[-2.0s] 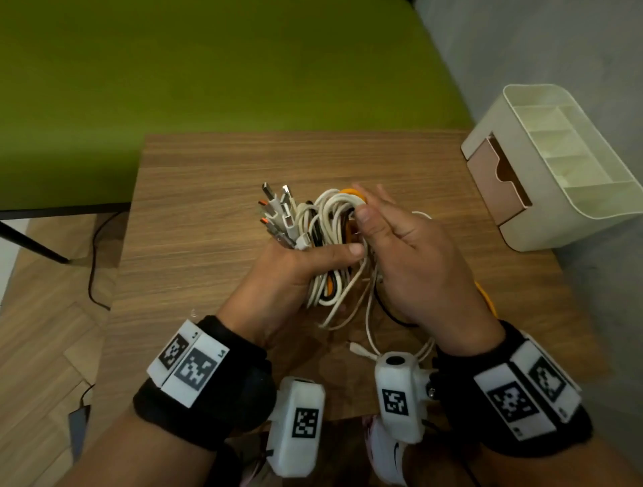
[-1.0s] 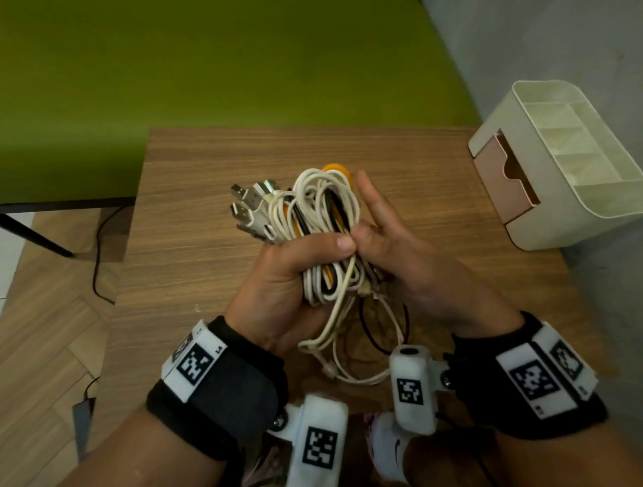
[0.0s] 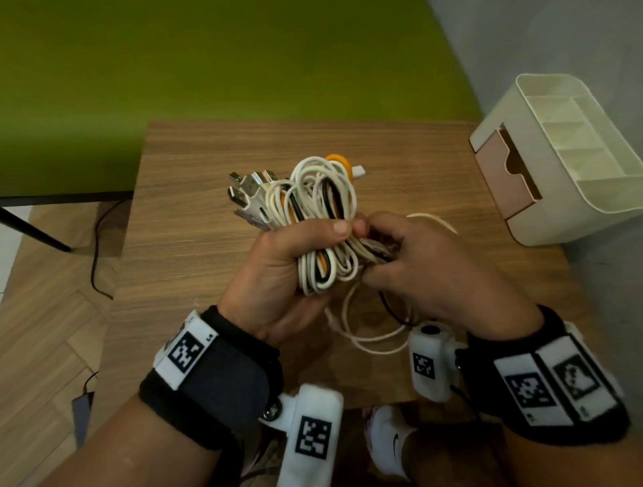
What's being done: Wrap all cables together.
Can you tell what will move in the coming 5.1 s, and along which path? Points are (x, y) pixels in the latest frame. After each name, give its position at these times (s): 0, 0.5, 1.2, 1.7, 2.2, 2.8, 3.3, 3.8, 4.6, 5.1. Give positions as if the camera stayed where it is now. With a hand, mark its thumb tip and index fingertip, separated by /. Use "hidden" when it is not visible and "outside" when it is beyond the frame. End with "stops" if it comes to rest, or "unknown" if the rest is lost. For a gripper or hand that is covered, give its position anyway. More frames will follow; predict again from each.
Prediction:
bundle of white, orange and black cables: (316, 216) (275, 195) (327, 215) (300, 202) (311, 213) (239, 177) (261, 181) (223, 172) (246, 180) (274, 187)
left hand: (355, 229)/(361, 220) (306, 202)/(305, 202) (361, 238)/(365, 208) (337, 210)/(359, 216) (343, 224)/(377, 211) (266, 184)/(267, 191) (293, 193)/(299, 195) (253, 171)/(264, 180) (275, 184)/(279, 194) (304, 201)/(304, 205)
right hand: (352, 273)/(344, 240) (354, 277)/(391, 209) (394, 187)/(392, 179) (326, 278)/(323, 210) (366, 235)/(345, 220) (447, 199)/(453, 215) (341, 238)/(344, 224) (396, 219)/(393, 219) (432, 203)/(438, 196) (398, 245)/(379, 198)

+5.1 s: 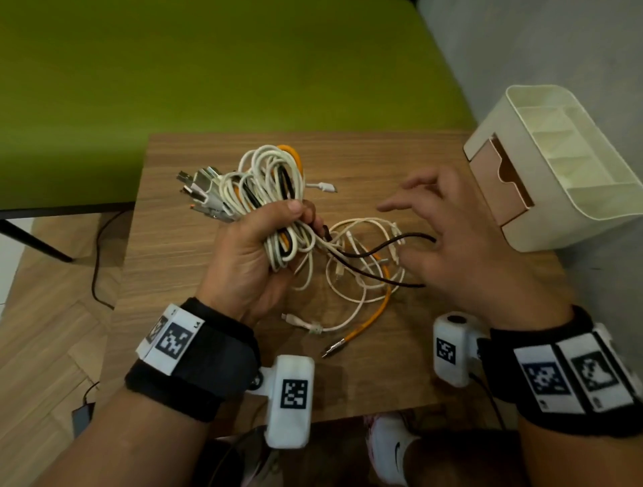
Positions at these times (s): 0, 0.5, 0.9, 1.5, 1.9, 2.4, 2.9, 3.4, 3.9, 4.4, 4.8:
bundle of white, orange and black cables: (271, 199) (269, 197) (259, 189) (276, 196) (257, 192) (260, 188) (282, 204) (284, 203) (260, 201) (275, 202) (309, 209)
left hand: (301, 212)/(301, 216) (305, 211)/(302, 212) (291, 201)/(286, 197) (319, 214)/(315, 216) (295, 211)/(294, 215) (289, 199)/(291, 200) (314, 210)/(327, 214) (322, 214)/(328, 219) (294, 198)/(305, 204) (305, 207)/(321, 211) (336, 227)/(350, 213)
right hand: (394, 253)/(373, 208) (342, 267)/(345, 262) (409, 193)/(408, 212) (304, 301)/(324, 177) (391, 195)/(401, 163) (405, 211)/(375, 223) (349, 215)/(367, 204) (356, 219)/(373, 219) (346, 205)/(324, 217) (370, 192)/(402, 147) (361, 212)/(341, 179)

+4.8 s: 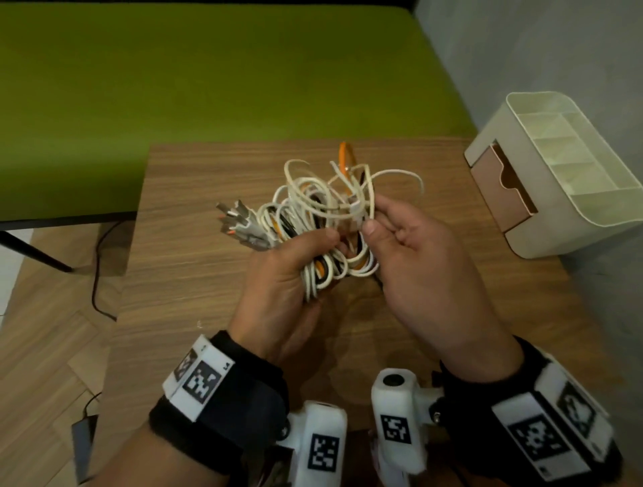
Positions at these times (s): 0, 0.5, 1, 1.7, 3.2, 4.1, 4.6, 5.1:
bundle of white, orange and black cables: (313, 221) (323, 224) (313, 223) (338, 254) (292, 228) (318, 244) (297, 232) (339, 249)
left hand: (342, 240)/(355, 225) (359, 239)/(355, 223) (348, 234)/(345, 220) (375, 287)/(381, 260) (321, 252)/(316, 253) (344, 283)/(351, 282) (319, 254)/(322, 255) (364, 269)/(367, 238)
right hand: (366, 223)/(345, 190) (354, 234)/(333, 217) (328, 256)/(311, 257) (371, 268)/(340, 179) (379, 230)/(380, 226) (354, 256)/(365, 178) (388, 190)/(367, 237) (393, 197)/(365, 211)

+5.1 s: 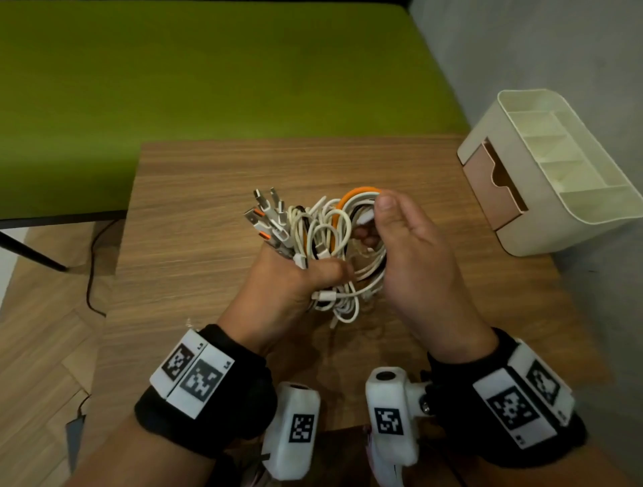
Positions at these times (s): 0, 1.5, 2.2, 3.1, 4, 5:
bundle of white, orange and black cables: (327, 246) (311, 240) (313, 240) (277, 216) (287, 217) (303, 233)
left hand: (351, 266)/(355, 236) (349, 249)/(346, 223) (361, 262)/(355, 241) (313, 238)/(312, 235) (327, 241)/(327, 225) (338, 243)/(337, 228)
right hand: (379, 194)/(352, 209) (336, 215)/(322, 175) (355, 207)/(334, 173) (331, 267)/(307, 245) (354, 225)/(373, 198) (342, 238)/(328, 210)

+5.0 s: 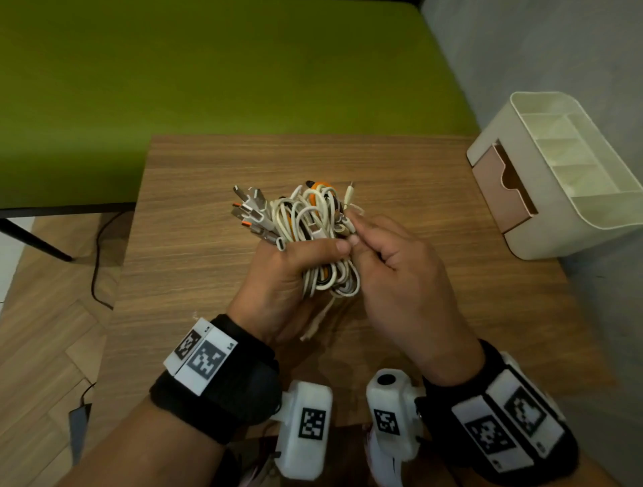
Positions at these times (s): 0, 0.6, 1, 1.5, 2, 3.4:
bundle of white, orange and black cables: (313, 229) (322, 233) (329, 231) (261, 200) (289, 203) (319, 223)
left hand: (349, 240)/(346, 226) (360, 249)/(364, 229) (377, 242)/(367, 221) (285, 199)/(288, 193) (320, 215)/(315, 198) (350, 256)/(339, 221)
right hand: (352, 236)/(338, 207) (358, 233)/(364, 228) (358, 241)/(366, 247) (321, 304)/(321, 265) (358, 222)/(353, 231) (465, 224)/(468, 216)

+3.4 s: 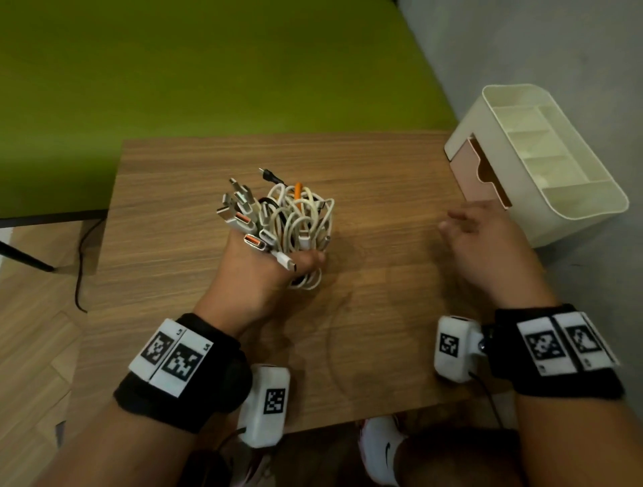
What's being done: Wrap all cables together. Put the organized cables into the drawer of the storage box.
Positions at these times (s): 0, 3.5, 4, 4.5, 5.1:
bundle of white, orange and black cables: (291, 223) (331, 241) (411, 267) (398, 295) (383, 282)
small pink drawer: (476, 179) (383, 280) (370, 277) (357, 274) (357, 274)
left hand: (323, 255)/(313, 220) (380, 268)/(359, 239) (409, 295)/(405, 238) (385, 313)/(388, 263) (367, 307)/(359, 256)
right hand: (441, 218)/(445, 210) (407, 301)/(399, 284) (440, 319)/(447, 318) (393, 341)/(394, 286) (380, 300)/(374, 249)

